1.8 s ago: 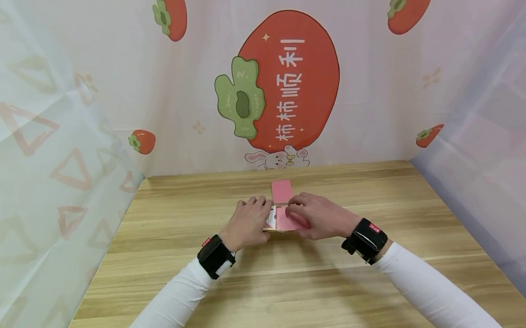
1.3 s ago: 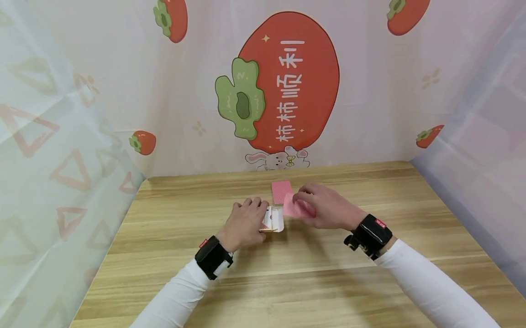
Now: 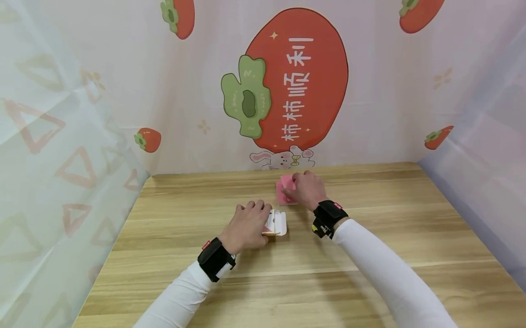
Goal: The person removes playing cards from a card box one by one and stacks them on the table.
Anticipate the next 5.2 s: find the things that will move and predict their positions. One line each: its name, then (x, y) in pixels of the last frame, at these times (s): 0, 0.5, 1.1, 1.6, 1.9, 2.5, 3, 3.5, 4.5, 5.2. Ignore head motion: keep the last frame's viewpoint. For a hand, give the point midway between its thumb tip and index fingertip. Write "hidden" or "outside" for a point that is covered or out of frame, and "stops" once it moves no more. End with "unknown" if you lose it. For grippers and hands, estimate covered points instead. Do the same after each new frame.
right hand: (284, 187) (282, 190) (279, 192) (277, 193) (277, 193) (277, 194) (281, 193) (276, 212) (279, 232) (278, 230)

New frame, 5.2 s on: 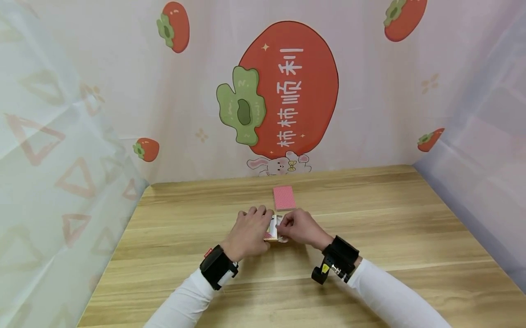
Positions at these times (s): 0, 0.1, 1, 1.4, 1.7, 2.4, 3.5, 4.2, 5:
right hand: (275, 234) (276, 234) (279, 233) (279, 232) (279, 232) (286, 229) (287, 219) (283, 230) (282, 235)

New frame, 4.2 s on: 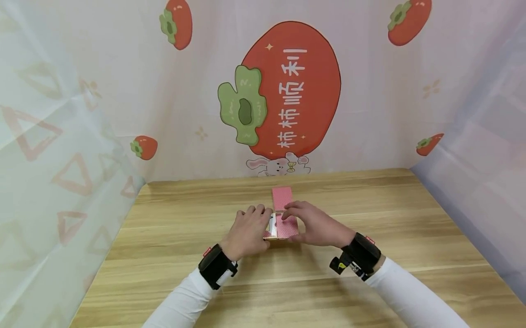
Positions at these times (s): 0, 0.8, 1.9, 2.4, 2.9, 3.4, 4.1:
pink-backed playing card: (286, 227) (289, 229) (297, 220) (294, 199) (288, 194) (284, 195) (280, 194)
right hand: (283, 232) (282, 237) (295, 227) (290, 206) (284, 199) (281, 198) (278, 199)

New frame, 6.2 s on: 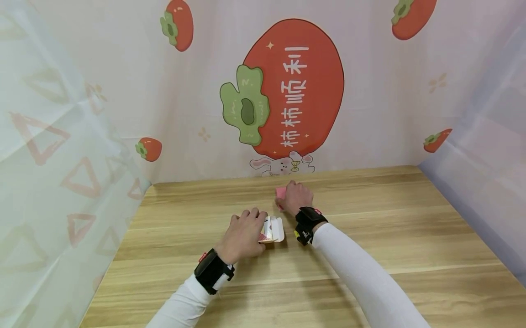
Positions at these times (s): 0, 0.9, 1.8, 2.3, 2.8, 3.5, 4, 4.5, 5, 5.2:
right hand: (281, 196) (283, 201) (278, 236) (276, 235) (276, 236) (289, 230) (294, 227) (283, 231) (282, 235) (284, 237)

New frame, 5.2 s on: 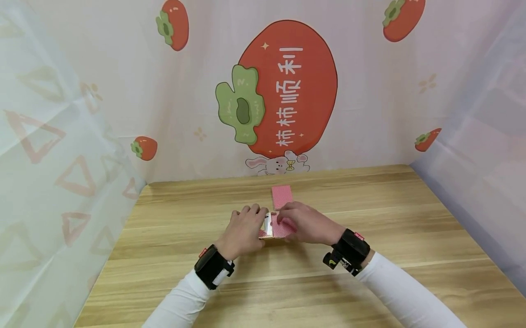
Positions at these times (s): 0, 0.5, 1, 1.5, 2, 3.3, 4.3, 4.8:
pink-backed playing card: (282, 227) (284, 228) (285, 227) (289, 225) (297, 215) (284, 193) (281, 194) (278, 193)
right hand: (279, 234) (281, 236) (284, 234) (291, 233) (296, 223) (281, 202) (278, 200) (277, 201)

